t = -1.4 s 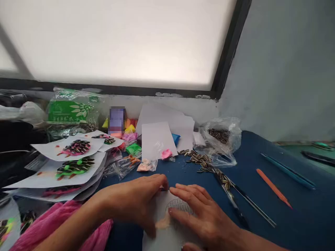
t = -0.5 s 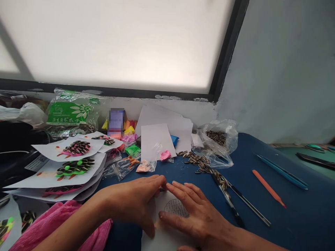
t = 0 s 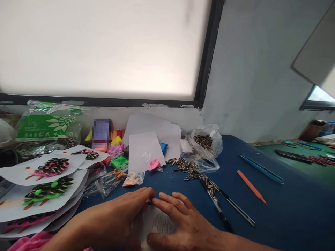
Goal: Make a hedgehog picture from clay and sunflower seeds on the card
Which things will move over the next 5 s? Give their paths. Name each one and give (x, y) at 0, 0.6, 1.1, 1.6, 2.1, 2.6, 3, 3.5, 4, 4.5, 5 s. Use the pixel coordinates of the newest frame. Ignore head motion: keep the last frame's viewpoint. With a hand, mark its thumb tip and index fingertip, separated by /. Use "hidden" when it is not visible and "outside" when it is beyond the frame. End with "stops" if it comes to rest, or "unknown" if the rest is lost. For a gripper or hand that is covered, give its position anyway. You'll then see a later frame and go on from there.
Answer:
left hand: outside/(152, 211) outside/(151, 211) (158, 194)/(151, 200) (161, 192)/(156, 193) (166, 205)/(159, 207) (169, 194)/(161, 205) (170, 194)/(157, 206) (168, 198)/(158, 208) (168, 191)/(166, 214) (147, 210)/(152, 209) (161, 191)/(161, 199)
right hand: (160, 246)/(147, 235) outside/(153, 229) (172, 231)/(157, 213) (165, 210)/(166, 204) (157, 203)/(157, 208) (158, 199)/(158, 209) (161, 199)/(162, 205) (162, 205)/(163, 213) (163, 197)/(163, 206) (167, 216)/(164, 221) (165, 207)/(161, 211)

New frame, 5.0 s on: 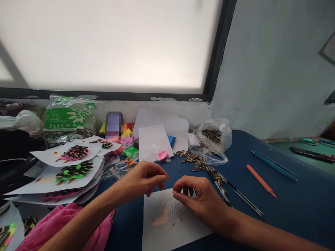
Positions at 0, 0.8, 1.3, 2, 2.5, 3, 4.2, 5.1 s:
left hand: (171, 179)/(170, 186) (164, 180)/(166, 182) (164, 180)/(166, 184) (159, 164)/(159, 164) (160, 161)/(156, 159) (146, 167)/(145, 158) (156, 168)/(153, 172) (159, 169)/(155, 171)
right hand: (174, 193)/(171, 196) outside/(159, 225) outside/(154, 224) (171, 210)/(162, 200) (153, 159)/(153, 167) (159, 161)/(159, 160) (159, 161)/(161, 162) (156, 166)/(160, 166)

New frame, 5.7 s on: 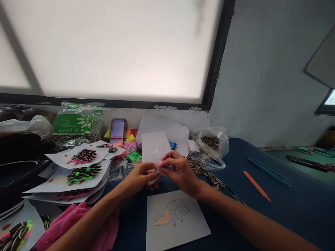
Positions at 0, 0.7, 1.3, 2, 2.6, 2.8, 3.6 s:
black pen: (229, 190) (229, 190) (229, 190) (225, 195) (221, 199) (207, 186) (169, 172)
left hand: (165, 173)/(162, 175) (163, 166)/(163, 172) (168, 174)/(162, 176) (156, 177)/(158, 173) (155, 175)/(157, 175) (156, 175)/(157, 174) (164, 177)/(166, 175)
right hand: (159, 168)/(159, 170) (159, 170)/(154, 170) (162, 175)/(159, 175) (190, 172)/(186, 172) (202, 174)/(197, 174) (196, 166)/(193, 167) (179, 157)/(181, 163)

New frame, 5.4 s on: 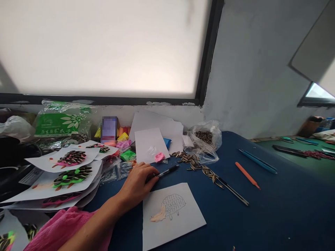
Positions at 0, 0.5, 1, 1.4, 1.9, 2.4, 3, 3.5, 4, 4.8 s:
black pen: (164, 173) (165, 172) (165, 173) (167, 171) (222, 199) (218, 201) (218, 201) (218, 201) (218, 201) hidden
small bag of green clay: (128, 155) (128, 155) (128, 155) (128, 155) (128, 155) (128, 155) (128, 155) (128, 155) (132, 154) (147, 165)
blank white card: (151, 144) (151, 144) (151, 144) (151, 144) (151, 144) (151, 144) (150, 144) (155, 145) (156, 143) (156, 140)
small bag of pink clay: (159, 158) (159, 158) (159, 158) (159, 158) (159, 158) (160, 157) (164, 158) (167, 159) (164, 159) (160, 158)
left hand: (157, 176)/(159, 177) (157, 176)/(159, 176) (156, 176)/(159, 177) (161, 173)/(166, 167) (143, 174)/(152, 175) (152, 172)/(159, 175) (137, 165)/(140, 164) (139, 167)/(145, 161) (127, 163)/(134, 150) (154, 164)/(145, 164)

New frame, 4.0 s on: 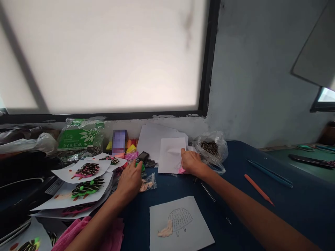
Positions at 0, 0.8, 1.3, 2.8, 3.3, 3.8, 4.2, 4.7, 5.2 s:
small bag of green clay: (139, 167) (153, 177) (149, 174) (153, 172) (153, 172) stops
blank white card: (161, 155) (161, 152) (152, 152) stops
small bag of pink clay: (170, 170) (165, 170) (159, 177) hidden hidden hidden hidden hidden hidden
left hand: (134, 175)/(140, 162) (159, 176)/(151, 176) (156, 169)/(150, 171) (155, 168)/(153, 171) (156, 170)/(157, 169) (154, 168)/(154, 169) (155, 165)/(155, 169) (155, 166)/(153, 175) (156, 168)/(154, 172)

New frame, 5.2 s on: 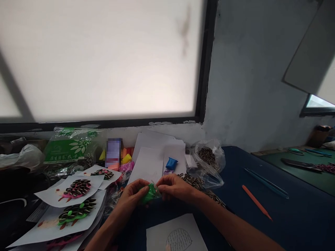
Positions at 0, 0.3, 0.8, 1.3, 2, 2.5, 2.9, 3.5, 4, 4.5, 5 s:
right hand: (156, 188)/(156, 190) (155, 193)/(156, 191) (156, 190)/(155, 192) (156, 190)/(155, 196) (156, 191)/(158, 192) (158, 193)/(156, 194) (156, 195)/(156, 195) (154, 191)/(154, 191) (157, 187)/(158, 192) (157, 189)/(155, 190) (156, 182)/(157, 189)

